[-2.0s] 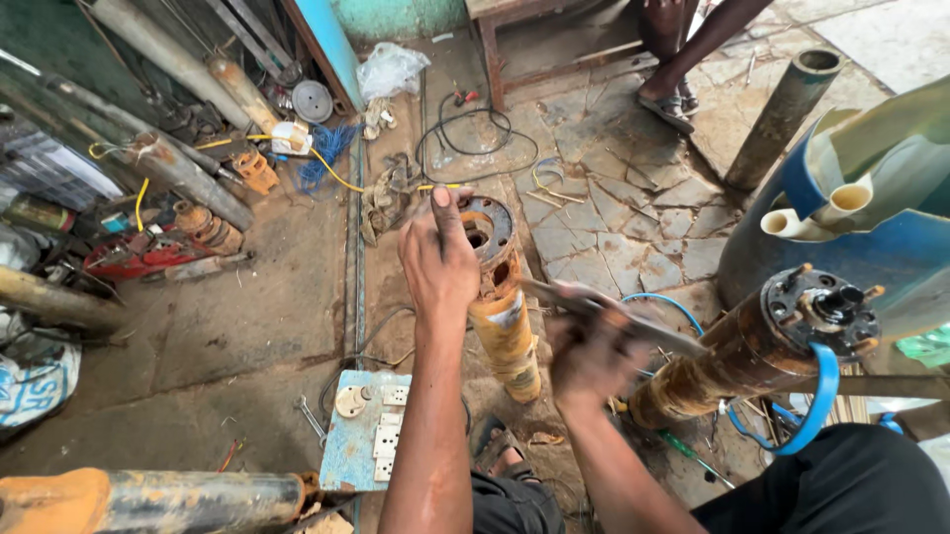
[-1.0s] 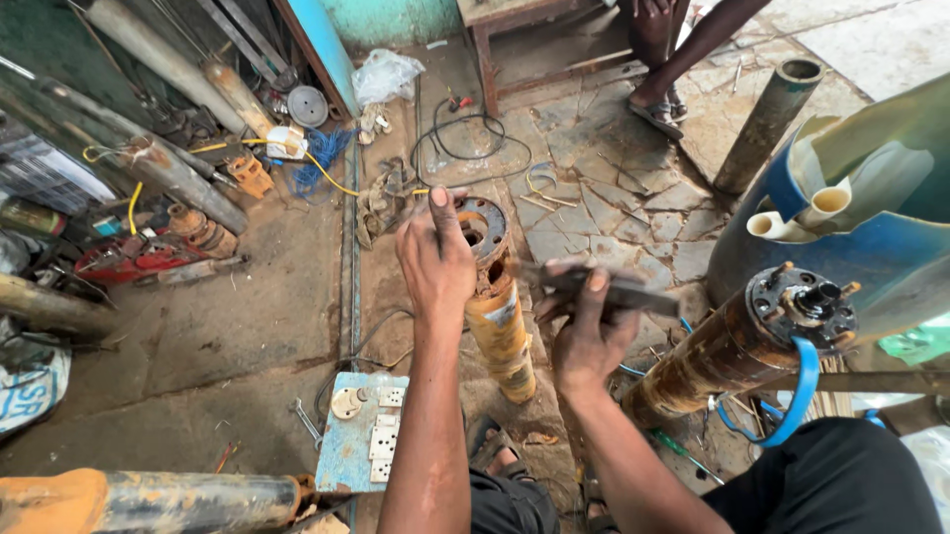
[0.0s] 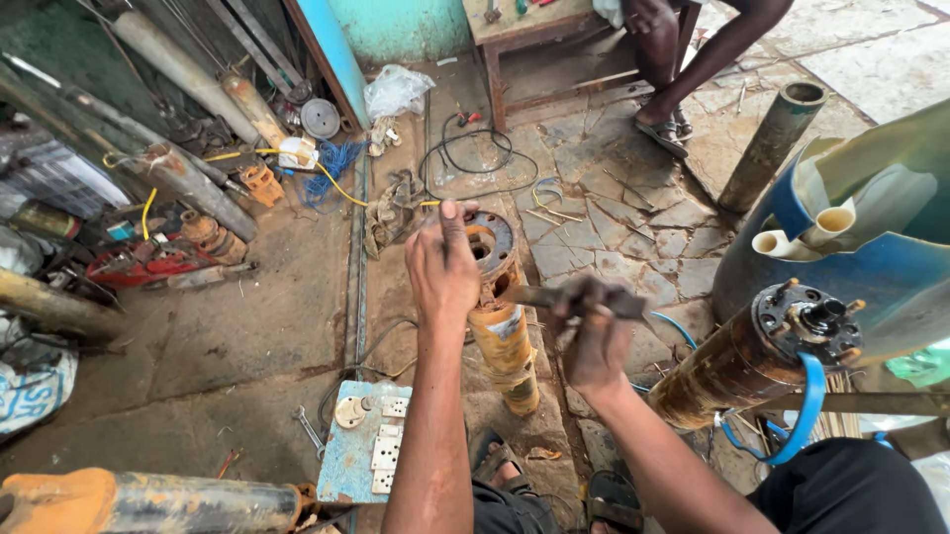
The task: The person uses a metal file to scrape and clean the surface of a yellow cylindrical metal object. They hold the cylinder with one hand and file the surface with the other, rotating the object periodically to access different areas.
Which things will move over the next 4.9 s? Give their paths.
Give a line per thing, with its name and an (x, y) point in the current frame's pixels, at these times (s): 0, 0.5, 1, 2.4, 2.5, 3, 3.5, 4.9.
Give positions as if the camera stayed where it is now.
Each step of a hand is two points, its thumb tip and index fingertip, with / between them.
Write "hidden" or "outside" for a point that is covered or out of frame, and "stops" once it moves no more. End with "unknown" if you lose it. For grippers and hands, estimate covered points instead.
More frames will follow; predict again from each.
rusty yellow metal cylinder: (500, 326) (499, 331) (509, 324) (530, 324) (523, 315) (524, 319) (524, 320) (506, 309)
flat metal file: (576, 301) (564, 308) (607, 315) (611, 308) (615, 298) (608, 303) (594, 301) (589, 295)
left hand: (447, 200)/(475, 212) (450, 209)/(475, 215) (462, 204)/(482, 210) (484, 201)/(474, 207) (477, 202)/(474, 216) (472, 202)/(473, 225) (467, 200)/(471, 218) (426, 204)/(449, 213)
right hand: (617, 321)/(601, 303) (592, 329)/(574, 324) (628, 315)/(621, 315) (661, 311)/(633, 303) (654, 307)/(628, 304) (650, 317)/(622, 308) (644, 315)/(611, 307) (605, 290)/(571, 284)

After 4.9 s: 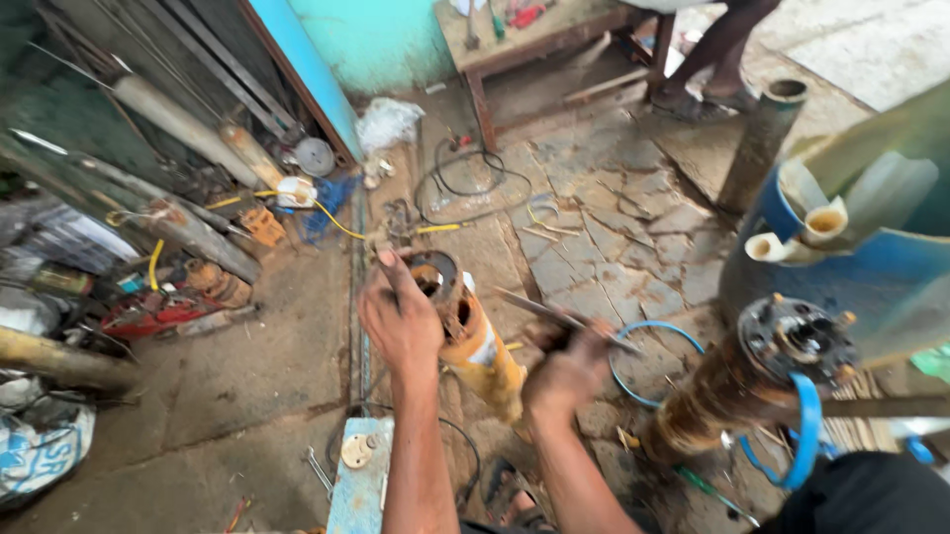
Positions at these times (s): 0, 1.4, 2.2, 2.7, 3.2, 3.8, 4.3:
flat metal file: (567, 320) (609, 355) (573, 357) (577, 376) (587, 351) (583, 338) (579, 347)
left hand: (383, 247)/(414, 250) (469, 248)/(441, 239) (452, 222)/(451, 226) (441, 224)/(453, 248) (428, 227)/(454, 236) (421, 226)/(449, 234) (417, 225)/(445, 233)
right hand: (582, 315)/(550, 309) (642, 379)/(624, 354) (584, 387)/(578, 358) (569, 391)/(564, 377) (596, 373)/(582, 363) (612, 343)/(584, 328) (594, 344)/(575, 331)

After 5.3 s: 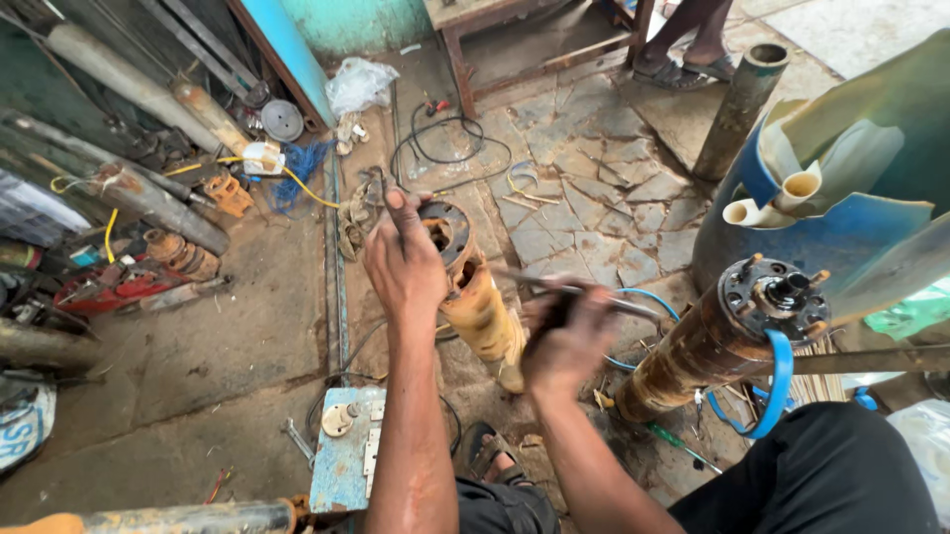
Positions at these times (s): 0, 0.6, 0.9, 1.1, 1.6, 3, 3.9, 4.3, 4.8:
rusty yellow metal cylinder: (478, 309) (475, 308) (472, 304) (476, 305) (472, 304) (481, 288) (475, 292) (472, 300) (461, 313)
flat metal file: (573, 292) (546, 291) (537, 282) (541, 284) (540, 290) (595, 262) (590, 268) (582, 258) (586, 284)
left hand: (393, 189)/(431, 195) (373, 203)/(432, 195) (373, 211)/(428, 197) (367, 206)/(424, 195) (369, 203)/(422, 195) (385, 180)/(429, 186) (376, 188)/(424, 190) (373, 190)/(421, 196) (371, 194)/(421, 197)
right hand: (600, 287)/(573, 283) (592, 288)/(561, 284) (584, 296)/(552, 287) (580, 285)/(552, 282) (580, 287)/(550, 287) (627, 248)/(596, 239) (598, 261)/(573, 253) (604, 260)/(566, 254) (580, 270)/(567, 259)

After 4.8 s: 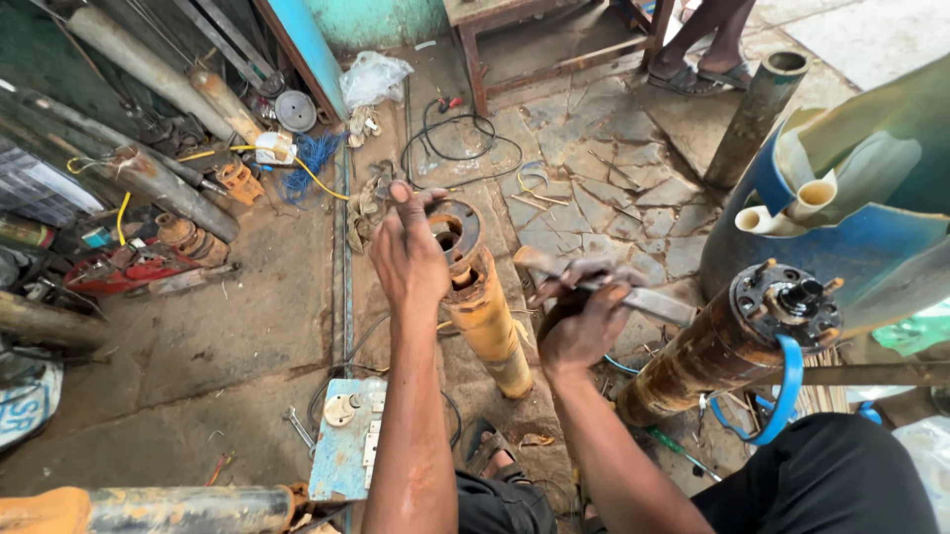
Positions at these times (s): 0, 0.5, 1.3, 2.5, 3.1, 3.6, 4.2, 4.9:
rusty yellow metal cylinder: (479, 309) (487, 303) (488, 295) (487, 308) (481, 317) (481, 334) (494, 336) (482, 338)
flat metal file: (606, 286) (580, 301) (561, 298) (639, 269) (571, 205) (546, 184) (486, 183) (575, 232)
left hand: (399, 186)/(444, 192) (380, 186)/(458, 186) (402, 191)/(459, 188) (378, 199)/(447, 191) (390, 213)/(442, 203) (388, 229)/(430, 210) (379, 237)/(435, 207) (378, 244)/(436, 220)
right hand: (600, 272)/(587, 260) (604, 304)/(580, 295) (602, 290)/(574, 284) (642, 265)/(621, 256) (555, 183)/(541, 185) (562, 142)/(544, 168) (501, 160)/(485, 174) (593, 222)/(576, 224)

